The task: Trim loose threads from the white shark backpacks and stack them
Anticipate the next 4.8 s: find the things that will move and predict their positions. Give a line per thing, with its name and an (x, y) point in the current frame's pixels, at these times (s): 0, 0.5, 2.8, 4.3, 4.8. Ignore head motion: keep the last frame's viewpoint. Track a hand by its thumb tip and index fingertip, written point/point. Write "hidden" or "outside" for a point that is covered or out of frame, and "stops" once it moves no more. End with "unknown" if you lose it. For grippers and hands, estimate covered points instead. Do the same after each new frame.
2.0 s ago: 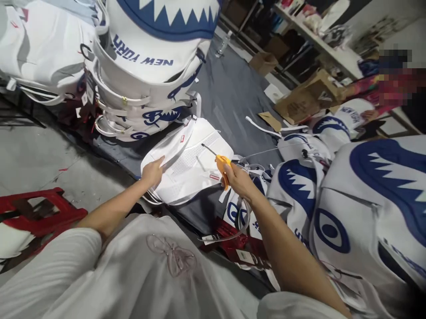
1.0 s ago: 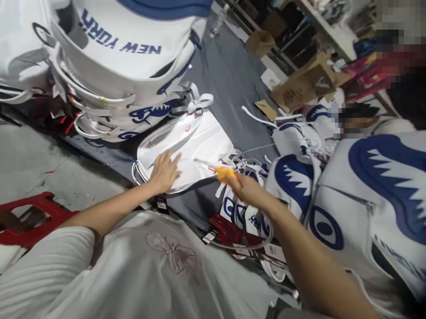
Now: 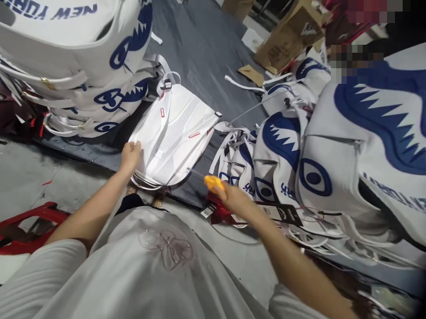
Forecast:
orange air blow gun: (214, 184) (174, 186) (189, 198) hidden (195, 189)
white shark backpack: (174, 137) (174, 139) hidden (216, 163) (213, 156)
left hand: (145, 146)/(146, 145) (153, 144)/(162, 151) unknown
right hand: (216, 186)/(217, 187) (175, 191)/(178, 192) (183, 202)/(185, 200) unknown

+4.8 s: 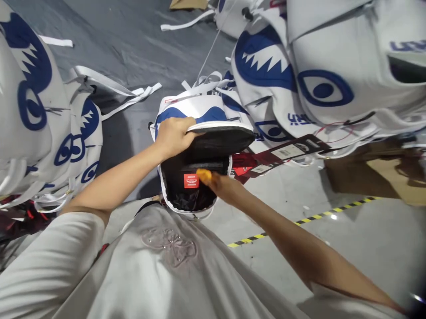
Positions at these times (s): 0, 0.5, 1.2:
white shark backpack: (200, 142) (190, 144) (209, 144)
left hand: (199, 131)/(191, 136) (192, 131)/(187, 139) (200, 147)/(192, 155)

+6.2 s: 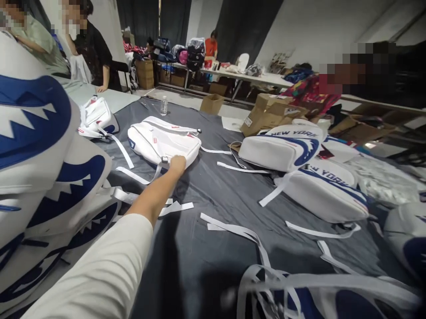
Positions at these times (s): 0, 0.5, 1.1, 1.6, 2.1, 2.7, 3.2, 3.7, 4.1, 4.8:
white shark backpack: hidden (193, 238) outside outside outside outside outside outside outside outside

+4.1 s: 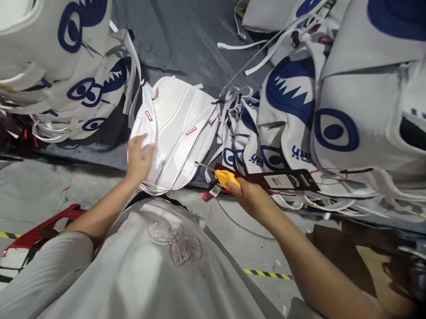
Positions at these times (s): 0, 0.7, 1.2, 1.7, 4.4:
orange air blow gun: (226, 179) (191, 196) (186, 182) (189, 185) (208, 202)
left hand: (157, 148)/(153, 140) (135, 139)/(151, 147) (141, 144)/(154, 152) (135, 141)/(151, 148) (166, 112)/(156, 121)
right hand: (227, 184)/(229, 188) (185, 200)/(189, 202) (183, 188)/(187, 191) (187, 190)/(189, 192) (207, 208)/(197, 206)

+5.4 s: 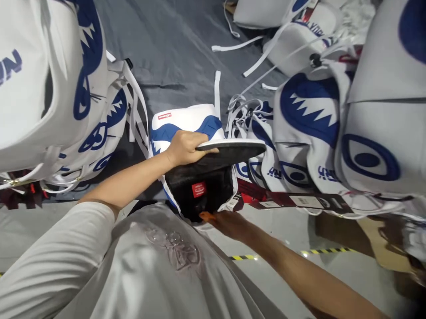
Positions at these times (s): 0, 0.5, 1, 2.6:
orange air blow gun: hidden hidden (218, 198) (206, 175)
white shark backpack: (193, 159) (190, 146) (195, 152) (307, 157)
left hand: (219, 154)/(201, 152) (218, 140)/(201, 143) (226, 144)/(206, 144) (266, 226)/(224, 196)

